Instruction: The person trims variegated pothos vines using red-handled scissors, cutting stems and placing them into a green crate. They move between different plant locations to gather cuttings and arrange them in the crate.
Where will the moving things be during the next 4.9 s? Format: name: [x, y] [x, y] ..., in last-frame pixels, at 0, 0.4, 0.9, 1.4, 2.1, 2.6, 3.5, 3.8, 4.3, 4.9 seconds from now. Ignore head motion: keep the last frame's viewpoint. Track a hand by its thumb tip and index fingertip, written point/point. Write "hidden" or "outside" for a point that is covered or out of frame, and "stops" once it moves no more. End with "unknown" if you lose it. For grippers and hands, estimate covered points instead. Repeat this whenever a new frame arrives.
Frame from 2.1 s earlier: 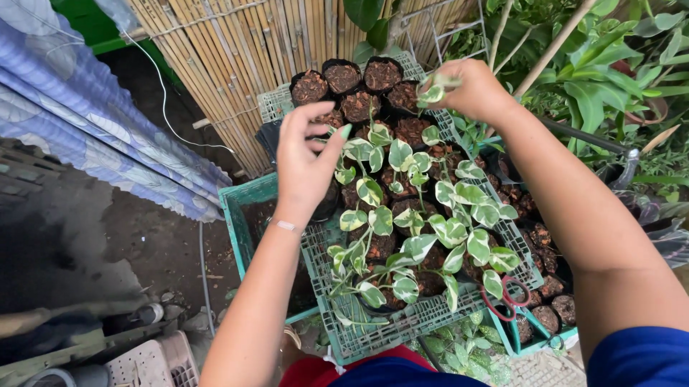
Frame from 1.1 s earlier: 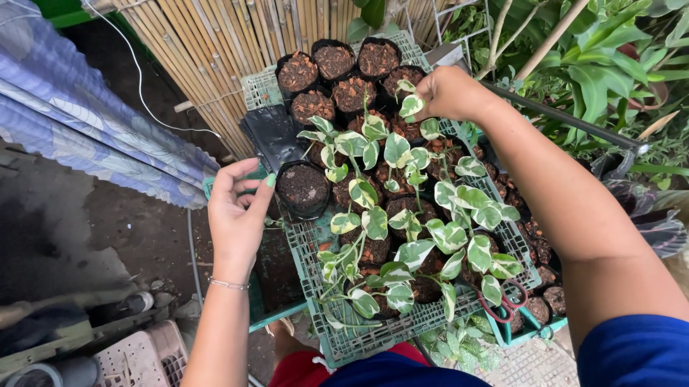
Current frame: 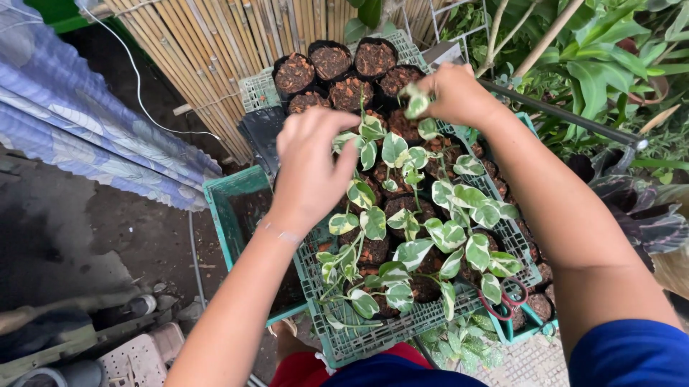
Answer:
small variegated pothos cutting: [416, 100] [453, 63] [448, 72] [430, 101] [409, 109] [402, 107] [403, 105] [417, 110] stops
left hand: [353, 140]/[348, 120] [400, 135]/[404, 128] [391, 139]/[413, 126] [385, 137]/[405, 138] [388, 126]/[389, 117] [388, 125]/[388, 108] [389, 85]/[398, 80] [377, 118]/[371, 92] [243, 228]/[236, 211] [153, 303]/[149, 286]
right hand: [413, 120]/[408, 105] [439, 89]/[438, 76] [431, 94]/[431, 83] [420, 117]/[423, 102] [422, 127]/[418, 116] [424, 127]/[417, 109] [420, 129]/[413, 105] [428, 127]/[422, 106] [436, 124]/[427, 100] [437, 137]/[428, 116]

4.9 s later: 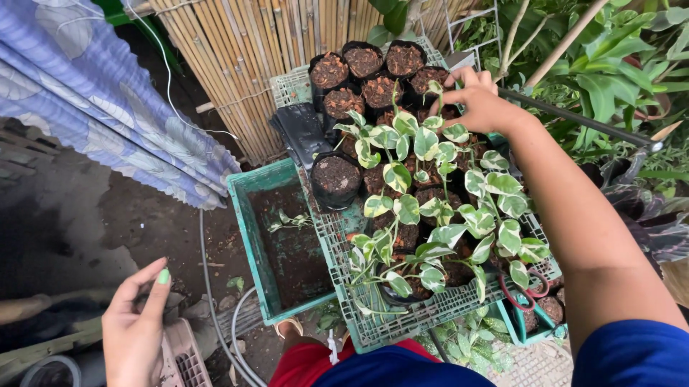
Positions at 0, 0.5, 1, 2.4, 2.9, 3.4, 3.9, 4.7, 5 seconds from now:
bunch of variegated pothos cuttings: [289, 221] [289, 221] [289, 221] [290, 221] [292, 207] [242, 205] [213, 195] [254, 203] [235, 175]
left hand: [167, 279]/[163, 264] [206, 281]/[200, 264] [243, 259]/[233, 252] [301, 233]/[303, 231] [281, 215]/[284, 212] [222, 191]/[222, 187] [174, 182]/[177, 176] [250, 294]/[276, 277] [242, 257]/[261, 247]
right hand: [442, 137]/[434, 117] [466, 132]/[446, 114] [472, 115]/[486, 105] [316, 250]/[328, 239] [327, 259]/[335, 247] [273, 233]/[267, 228] [245, 245]/[243, 237] [265, 271]/[270, 249] [306, 277]/[307, 261]

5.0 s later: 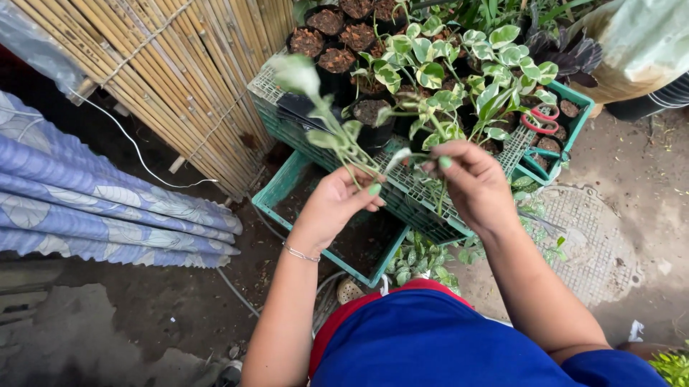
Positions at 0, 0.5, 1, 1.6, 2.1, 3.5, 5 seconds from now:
bunch of variegated pothos cuttings: [334, 129] [395, 125] [410, 77] [455, 57] [419, 34] [357, 55] [345, 68]
red-handled scissors: [537, 118] [537, 118] [537, 118] [568, 125] [605, 134] [576, 51] hidden
left hand: [378, 192]/[383, 178] [430, 170]/[420, 164] [444, 129]/[434, 128] [486, 114]/[473, 114] [459, 96]/[437, 99] [407, 106]/[387, 107] [389, 104]/[377, 104]
right hand: [443, 165]/[437, 152] [476, 129]/[484, 105] [589, 77]/[597, 67] [534, 119]/[540, 96] [622, 154]/[603, 125] [583, 72]/[578, 47] [527, 76]/[514, 56]

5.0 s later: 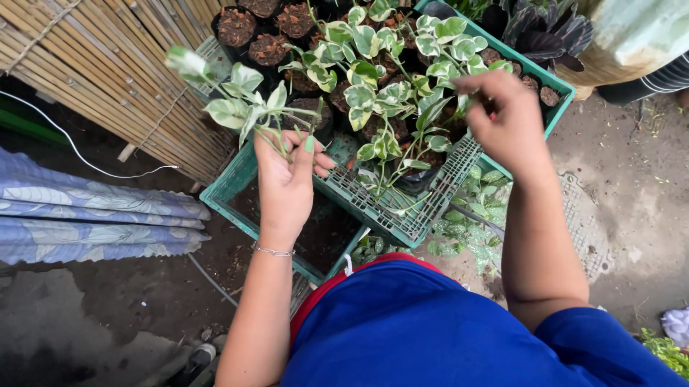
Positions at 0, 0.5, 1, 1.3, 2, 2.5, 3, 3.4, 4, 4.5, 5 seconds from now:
bunch of variegated pothos cuttings: [245, 102] [234, 105] [197, 106] [183, 112] [202, 106] [209, 85] [205, 76] [202, 77] [201, 76] [198, 77] [121, 24]
small variegated pothos cutting: hidden [368, 87] outside outside [261, 48] [255, 55] [249, 54] [261, 55] [259, 69] [251, 54] [243, 43]
left hand: [309, 139]/[297, 137] [303, 140]/[292, 140] [269, 129]/[257, 135] [255, 121]/[243, 128] [264, 101]/[246, 111] [270, 65]/[246, 79] [269, 63]/[247, 74] [268, 61]/[245, 75] [267, 62]/[245, 76] [262, 63]/[238, 76] [200, 37]/[187, 35]
right hand: [473, 106]/[457, 83] [409, 106]/[396, 91] outside outside [272, 25]/[256, 24] [273, 34]/[256, 34] [276, 42]/[259, 47] [285, 52]/[271, 52] [277, 50]/[265, 48] [285, 40]/[258, 35] [238, 18]/outside

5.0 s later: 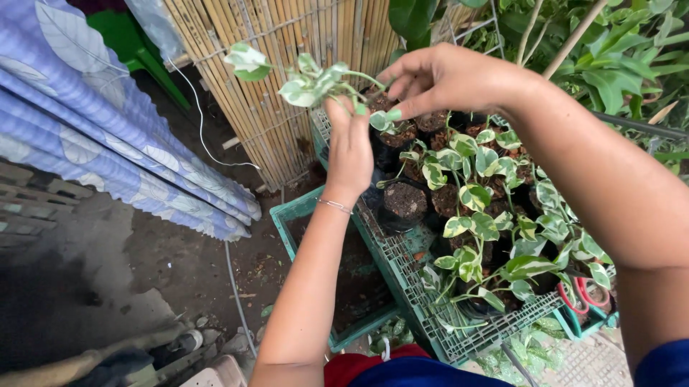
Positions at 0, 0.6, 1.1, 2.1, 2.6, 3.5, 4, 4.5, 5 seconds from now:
bunch of variegated pothos cuttings: [307, 83] [295, 96] [270, 142] [265, 146] [268, 148] [268, 146] [282, 139] [324, 91] [419, 101]
two-leaf variegated pothos cutting: hidden [445, 44] [422, 102] [425, 98] [425, 112] [428, 123] [422, 136] [432, 115] hidden
left hand: [359, 112]/[349, 106] [373, 108]/[363, 110] [341, 148]/[331, 149] [328, 150]/[320, 154] [326, 151]/[320, 154] [328, 153]/[320, 156] [338, 150]/[331, 152] [383, 128]/[375, 124] [426, 125]/[415, 111]
right hand: [399, 114]/[380, 87] [468, 63]/[466, 52] [446, 100]/[446, 96] [439, 94]/[436, 85] [441, 105]/[434, 100] [438, 120]/[432, 111] [435, 123]/[427, 119] [429, 99]/[414, 86] [439, 123]/[435, 84]

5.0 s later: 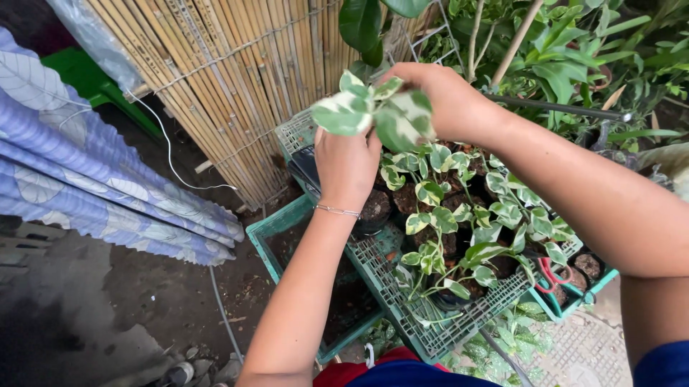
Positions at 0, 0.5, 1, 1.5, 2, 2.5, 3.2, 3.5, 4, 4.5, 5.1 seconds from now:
bunch of variegated pothos cuttings: [368, 111] [442, 59] [440, 70] [418, 66] [476, 112] [488, 136] [468, 113] [466, 127] [459, 97] [446, 53] [459, 74]
left hand: [380, 133]/[368, 120] [391, 128]/[389, 106] [401, 131]/[400, 122] [380, 125]/[385, 119] [382, 135]/[382, 127] [378, 150]/[393, 125] [404, 166]/[386, 117] [399, 159]/[400, 120] [410, 146]/[406, 118] [416, 103]/[417, 70] [401, 113]/[417, 110]
right hand: [389, 131]/[379, 94] [417, 88]/[412, 74] [419, 108]/[411, 85] [467, 92]/[455, 77] [469, 131]/[461, 112] [487, 131]/[478, 119] [463, 118]/[457, 107] [460, 129]/[445, 111] [411, 148]/[409, 95] [429, 85]/[433, 66] [433, 90]/[438, 78]

